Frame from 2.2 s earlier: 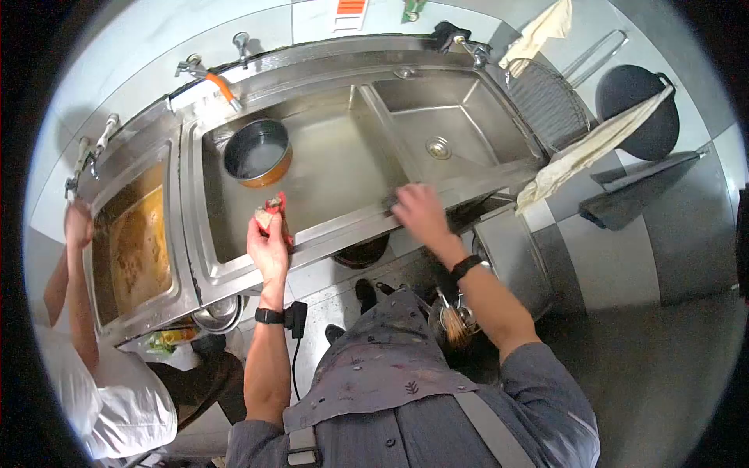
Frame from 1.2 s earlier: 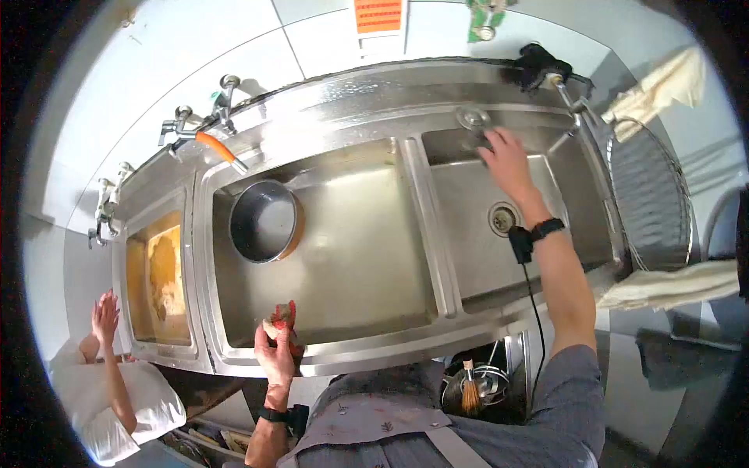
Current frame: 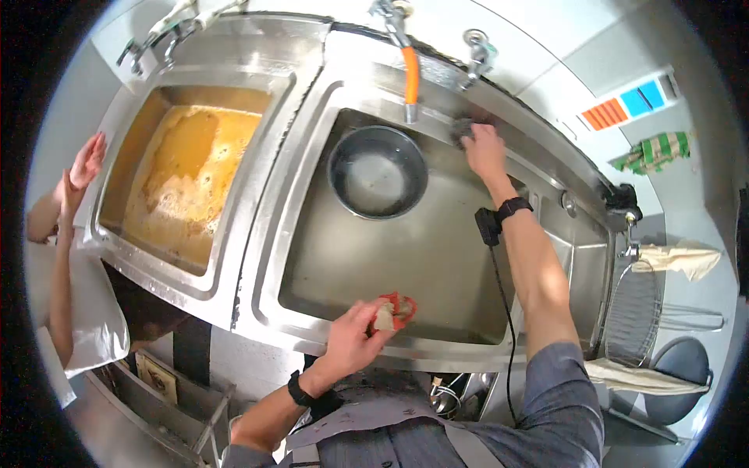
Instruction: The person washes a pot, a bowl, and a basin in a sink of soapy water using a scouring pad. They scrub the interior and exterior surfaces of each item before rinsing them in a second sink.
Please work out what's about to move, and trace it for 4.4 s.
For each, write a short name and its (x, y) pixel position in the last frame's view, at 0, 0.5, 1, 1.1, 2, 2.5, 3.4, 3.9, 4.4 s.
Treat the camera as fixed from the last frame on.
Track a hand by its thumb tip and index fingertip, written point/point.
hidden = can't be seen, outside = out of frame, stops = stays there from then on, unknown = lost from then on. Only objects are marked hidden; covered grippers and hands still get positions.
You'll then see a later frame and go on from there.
red and beige dishcloth: (393, 312) (404, 314) (411, 313) (408, 314) (383, 303) (417, 308) (517, 336) (507, 329) (507, 329)
steel wool scouring pad: (463, 130) (363, 132) (296, 102) (262, 154) (485, 327) (532, 343) (547, 357) (520, 354) (520, 354)
left hand: (391, 330)/(387, 301) (385, 335)/(381, 305) (380, 337)/(379, 304) (380, 339)/(378, 307) (369, 308)/(382, 307) (421, 316)/(445, 325) (514, 370)/(536, 356) (450, 376)/(455, 363) (306, 378)/(305, 370)
right hand: (464, 138)/(473, 128) (370, 143)/(369, 123) (282, 120)/(286, 104) (263, 161)/(258, 144) (482, 345)/(494, 323) (537, 358)/(543, 345) (548, 367)/(563, 359) (522, 376)/(550, 360) (388, 417)/(392, 405)

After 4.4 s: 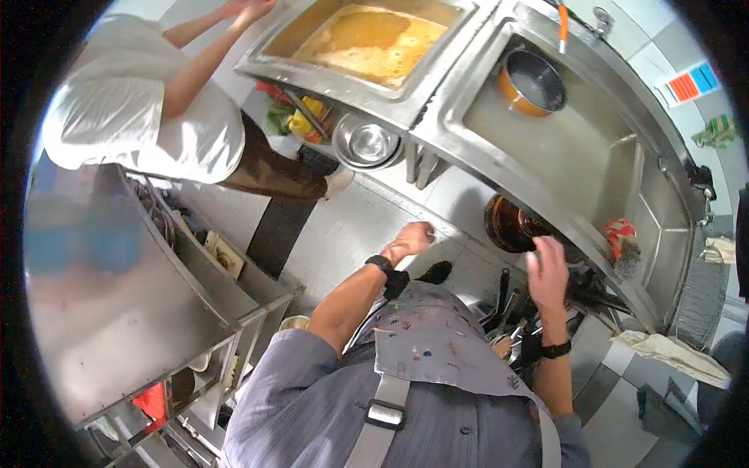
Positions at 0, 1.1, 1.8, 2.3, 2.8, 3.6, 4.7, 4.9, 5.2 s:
stainless steel bowl: (367, 140) (367, 140) (360, 137) (308, 208) (293, 205) (335, 254) (364, 260) stops
left hand: (433, 237)/(431, 233) (324, 225)/(326, 227) (313, 219)/(317, 222) (293, 230)/(296, 230) (287, 230)/(293, 224) (312, 254)/(319, 242) (328, 249)/(341, 232) stops
right hand: (532, 255)/(540, 239) (377, 174)/(380, 175) (379, 163)/(381, 165) (349, 231)/(352, 234) (345, 222)/(349, 219) (393, 268)/(402, 270) (409, 294)/(412, 289) (411, 293)/(414, 288) (404, 291)/(409, 286)

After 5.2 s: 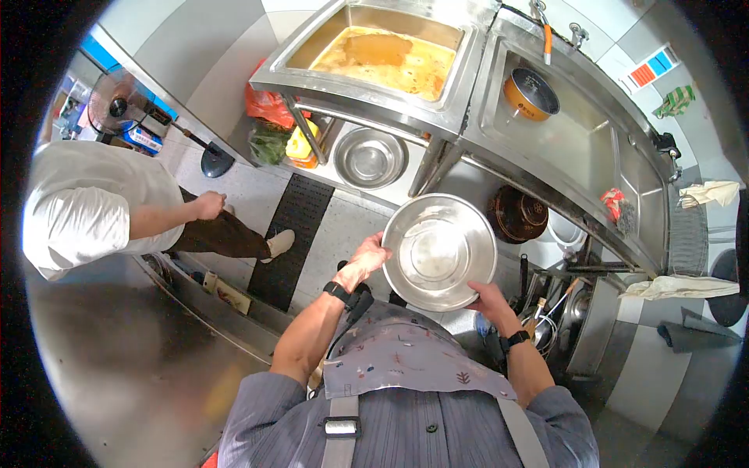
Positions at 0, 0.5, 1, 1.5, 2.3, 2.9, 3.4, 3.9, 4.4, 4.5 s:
stainless steel bowl: (439, 252) (436, 253) (435, 253) (435, 251) (432, 246) (418, 239) (420, 244) (435, 242) (503, 171) (512, 137)
left hand: (390, 253)/(396, 237) (385, 255)/(391, 238) (385, 254)/(390, 239) (387, 254)/(392, 237) (381, 252)/(386, 234) (363, 250)/(369, 231) (365, 255)/(372, 238) (381, 255)/(385, 234) (389, 213)/(386, 194) (383, 188)/(384, 172)
right hand: (469, 279)/(466, 277) (466, 280)/(461, 279) (466, 280)/(462, 281) (467, 279)/(462, 279) (462, 273)/(459, 271) (451, 264)/(451, 256) (452, 270)/(452, 260) (467, 273)/(464, 269) (549, 221)/(538, 213) (553, 190)/(543, 182)

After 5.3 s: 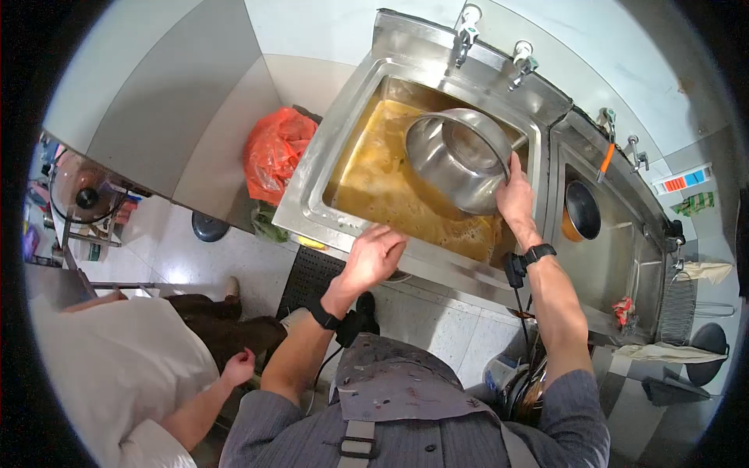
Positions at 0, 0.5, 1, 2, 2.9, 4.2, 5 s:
stainless steel bowl: (460, 160) (443, 164) (425, 155) stops
wide stainless steel basin: (391, 244) (391, 244) (391, 244) (391, 244) (392, 259) (437, 324) (508, 379)
left hand: (401, 243)/(403, 240) (405, 247)/(402, 244) (407, 249)/(403, 248) (358, 368)/(362, 369) (372, 336)/(373, 337) (372, 271)/(377, 270) (478, 379)/(473, 373)
right hand: (507, 181)/(514, 153) (476, 180)/(488, 172) (485, 207)/(486, 200) (428, 329)/(430, 329) (417, 279)/(418, 281) (467, 340)/(468, 343) (533, 403)/(534, 401)

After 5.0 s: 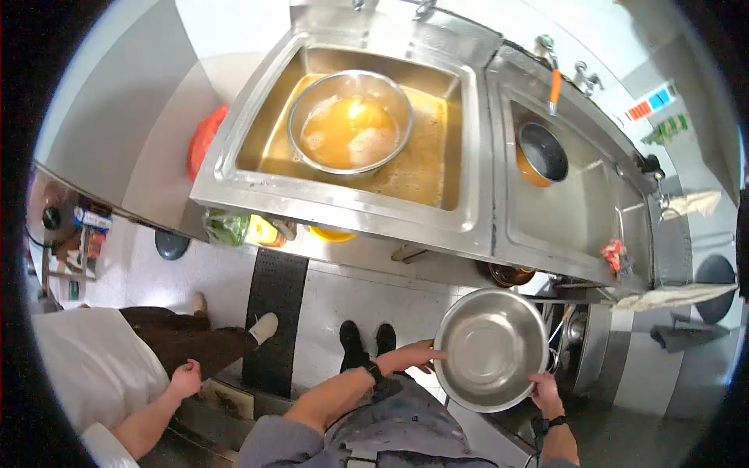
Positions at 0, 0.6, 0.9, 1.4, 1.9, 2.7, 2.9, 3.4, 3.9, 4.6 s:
stainless steel bowl: (351, 122) (351, 122) (351, 122) (351, 122) (370, 123) (366, 122) (362, 134) stops
wide stainless steel basin: (490, 350) (601, 333) (605, 290) (571, 139) (559, 109) (632, 321) (579, 353) (582, 363) (588, 353) (606, 347)
left hand: (450, 354)/(447, 349) (534, 322)/(535, 310) (530, 304)/(524, 288) (433, 156)/(423, 150) (388, 156)/(380, 153) (379, 161)/(375, 156) (452, 166)/(445, 163) (568, 288)/(571, 284) (524, 316)/(521, 313) (617, 282)/(624, 272)
right hand: (530, 376)/(531, 373) (600, 379)/(597, 373) (623, 339)/(617, 336) (616, 210)/(610, 208) (604, 178)/(609, 184) (600, 359)/(598, 362) (549, 383)/(548, 384) (566, 388)/(562, 387) (575, 368)/(574, 367) (629, 269)/(637, 260)

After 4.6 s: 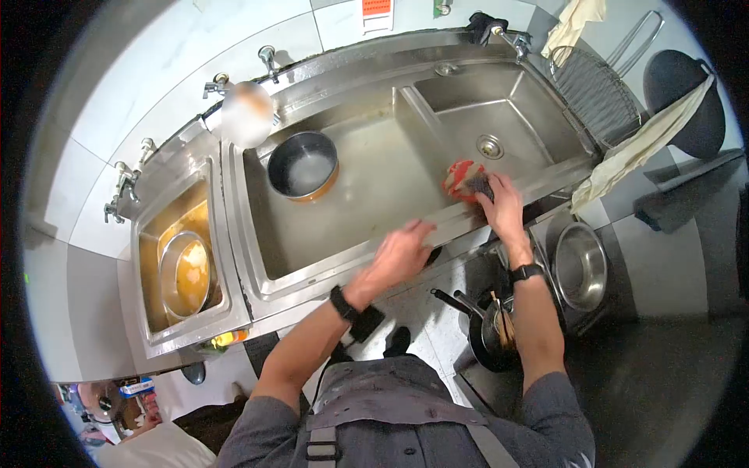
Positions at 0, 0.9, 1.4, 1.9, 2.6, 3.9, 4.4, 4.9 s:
red and beige dishcloth: (461, 180) (428, 230) (344, 284) (226, 292) (203, 255) (198, 265) (181, 279) (194, 221)
steel wool scouring pad: (480, 185) (485, 187) (444, 197) (443, 204) stops
stainless steel bowl: (186, 274) (186, 274) (186, 274) (186, 274) (181, 266) (187, 244) (189, 246) (195, 249)
left hand: (426, 249)/(432, 227) (422, 253)/(426, 241) (334, 298)/(336, 278) (206, 303)/(216, 290) (160, 285)/(156, 285) (169, 263)/(174, 261) (169, 267)/(168, 260) (173, 269)/(176, 260)
right hand: (479, 195)/(489, 174) (480, 192)/(495, 180) (430, 209)/(453, 177) (221, 314)/(217, 283) (194, 260)/(196, 253) (192, 270)/(194, 269) (174, 286)/(178, 284) (191, 228)/(191, 224)

